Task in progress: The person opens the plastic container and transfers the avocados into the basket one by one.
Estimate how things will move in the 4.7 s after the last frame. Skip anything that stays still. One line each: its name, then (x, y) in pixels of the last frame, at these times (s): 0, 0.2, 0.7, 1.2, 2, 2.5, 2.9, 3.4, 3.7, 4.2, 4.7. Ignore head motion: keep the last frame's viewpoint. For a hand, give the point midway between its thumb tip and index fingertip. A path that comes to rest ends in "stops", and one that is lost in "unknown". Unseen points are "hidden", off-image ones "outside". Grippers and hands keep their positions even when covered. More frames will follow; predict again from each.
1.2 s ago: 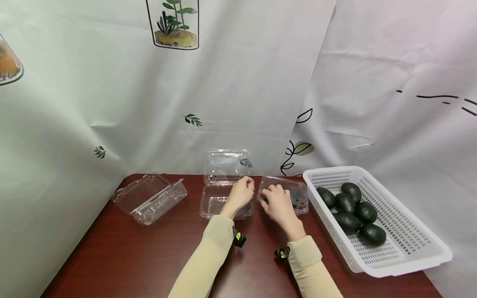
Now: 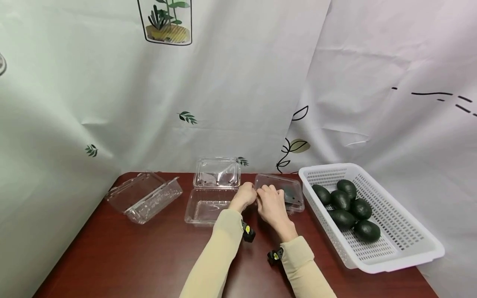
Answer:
left hand: (252, 193) (254, 191) (255, 198) (254, 201) (249, 202) stops
right hand: (255, 200) (256, 199) (256, 204) (259, 192) (257, 168) (261, 154) (255, 154) (256, 174) (259, 190) (258, 201) (257, 194)

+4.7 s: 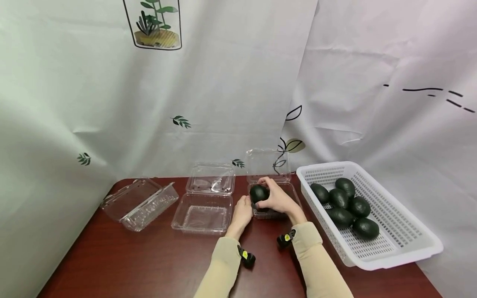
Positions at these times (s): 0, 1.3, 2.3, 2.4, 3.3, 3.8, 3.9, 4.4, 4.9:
dark green avocado: (259, 195) (306, 168) (327, 178) (326, 182) (327, 189) stops
dark green avocado: (282, 202) (282, 202) (282, 202) (282, 202) (282, 202) (282, 202) (282, 202) (280, 202) (267, 202)
right hand: (254, 195) (304, 165) (325, 179) (325, 181) (304, 163) (282, 178) (279, 182) (275, 197) (268, 203)

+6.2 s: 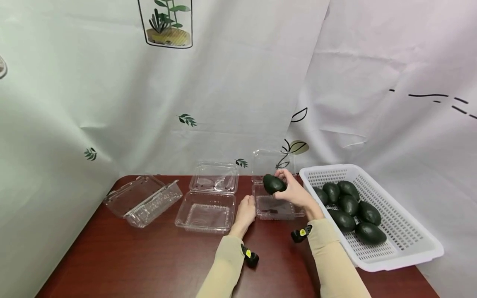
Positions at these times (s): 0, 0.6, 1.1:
dark green avocado: (274, 185) (302, 172) (329, 178)
right hand: (273, 187) (301, 174) (328, 179)

